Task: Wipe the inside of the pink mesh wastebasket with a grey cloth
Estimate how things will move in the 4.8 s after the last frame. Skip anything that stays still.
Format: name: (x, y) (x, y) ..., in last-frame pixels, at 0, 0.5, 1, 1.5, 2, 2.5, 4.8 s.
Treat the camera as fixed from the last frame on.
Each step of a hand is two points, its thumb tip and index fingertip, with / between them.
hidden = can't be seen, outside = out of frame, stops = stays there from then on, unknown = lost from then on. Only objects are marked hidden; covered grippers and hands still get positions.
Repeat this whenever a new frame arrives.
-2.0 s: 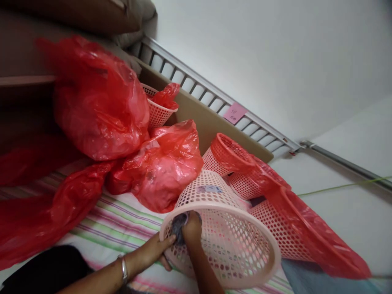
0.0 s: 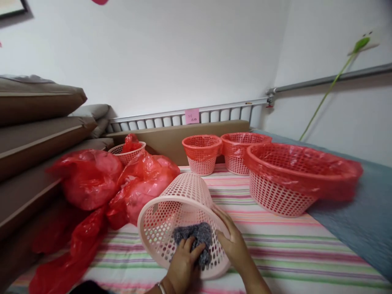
pink mesh wastebasket: (185, 223) (188, 217) (181, 214) (181, 219) (182, 221) (181, 220) (182, 217)
grey cloth: (195, 240) (190, 204) (192, 210) (187, 236) (185, 242) (185, 242) hidden
left hand: (193, 271)/(205, 245) (202, 206)/(201, 201) (196, 213)/(196, 206) (190, 259)/(192, 245) (190, 269)/(190, 252) (189, 266)/(190, 248) unknown
right hand: (219, 229)/(213, 208) (222, 238)/(215, 210) (217, 234)/(213, 210) (213, 234)/(214, 222) (205, 245)/(205, 242) (201, 253)/(201, 253) (202, 252)/(200, 249)

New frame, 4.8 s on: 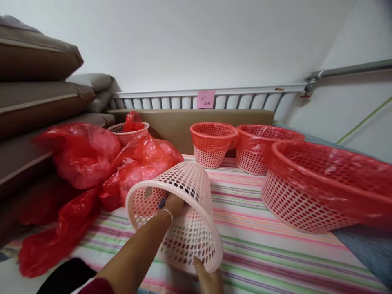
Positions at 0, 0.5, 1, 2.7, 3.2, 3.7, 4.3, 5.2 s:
pink mesh wastebasket: (179, 212) (179, 213) (185, 218) (184, 221) (187, 218) (183, 217) (180, 215) (186, 218)
grey cloth: hidden (180, 206) (182, 230) (171, 243) (174, 220) (176, 209) (163, 249) (176, 204)
right hand: (198, 255)/(196, 249) (200, 252)/(196, 249) (210, 252)/(211, 245) (166, 251)/(165, 237) (176, 218)/(175, 210) (176, 191)/(179, 184) (161, 257)/(162, 246) (180, 182)/(184, 177)

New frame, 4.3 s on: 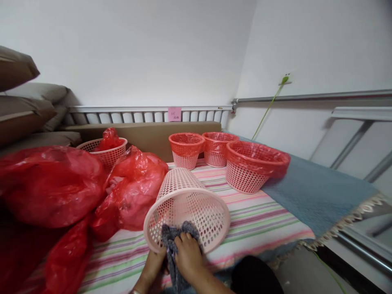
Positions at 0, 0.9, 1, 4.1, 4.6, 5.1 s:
grey cloth: (178, 247) (175, 206) (175, 207) (180, 225) (181, 228) (182, 230)
left hand: (171, 240)/(171, 240) (172, 237)/(169, 236) (172, 237)/(173, 243) (154, 229)/(165, 231) unknown
right hand: (179, 253)/(175, 245) (174, 187)/(175, 182) (172, 187)/(172, 183) (182, 230)/(178, 225) unknown

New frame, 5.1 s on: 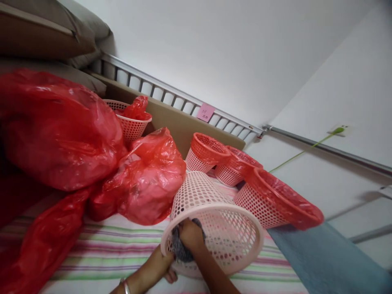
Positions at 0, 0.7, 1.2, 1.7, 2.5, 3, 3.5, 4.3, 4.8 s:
grey cloth: (184, 241) (180, 259) (181, 244) (182, 231) (174, 270) (176, 255) (179, 243) (182, 236) (180, 245)
left hand: (180, 246)/(180, 253) (178, 241)/(181, 243) (175, 241)/(180, 255) (177, 240)/(180, 248) (166, 227)/(168, 235) (170, 239)/(175, 238) (171, 238)/(173, 237) (172, 233)/(175, 234) (172, 235)/(176, 234)
right hand: (181, 223)/(181, 221) (182, 240)/(181, 238) unknown

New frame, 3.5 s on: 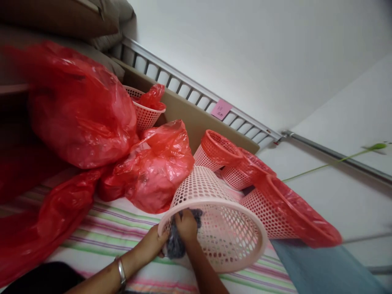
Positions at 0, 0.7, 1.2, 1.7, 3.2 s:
grey cloth: (179, 234) (183, 229) (180, 236) (177, 245) (184, 229)
right hand: (178, 211)/(179, 209) (183, 203)/(183, 206) unknown

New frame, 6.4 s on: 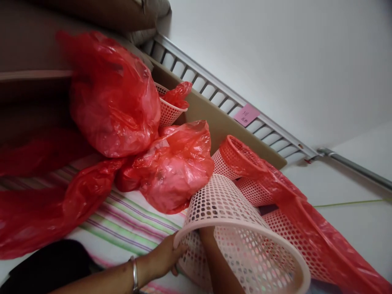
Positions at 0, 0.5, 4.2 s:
grey cloth: (192, 237) (199, 228) (196, 219)
left hand: (193, 245)/(195, 241) (192, 243)/(193, 241) (188, 228)/(192, 226)

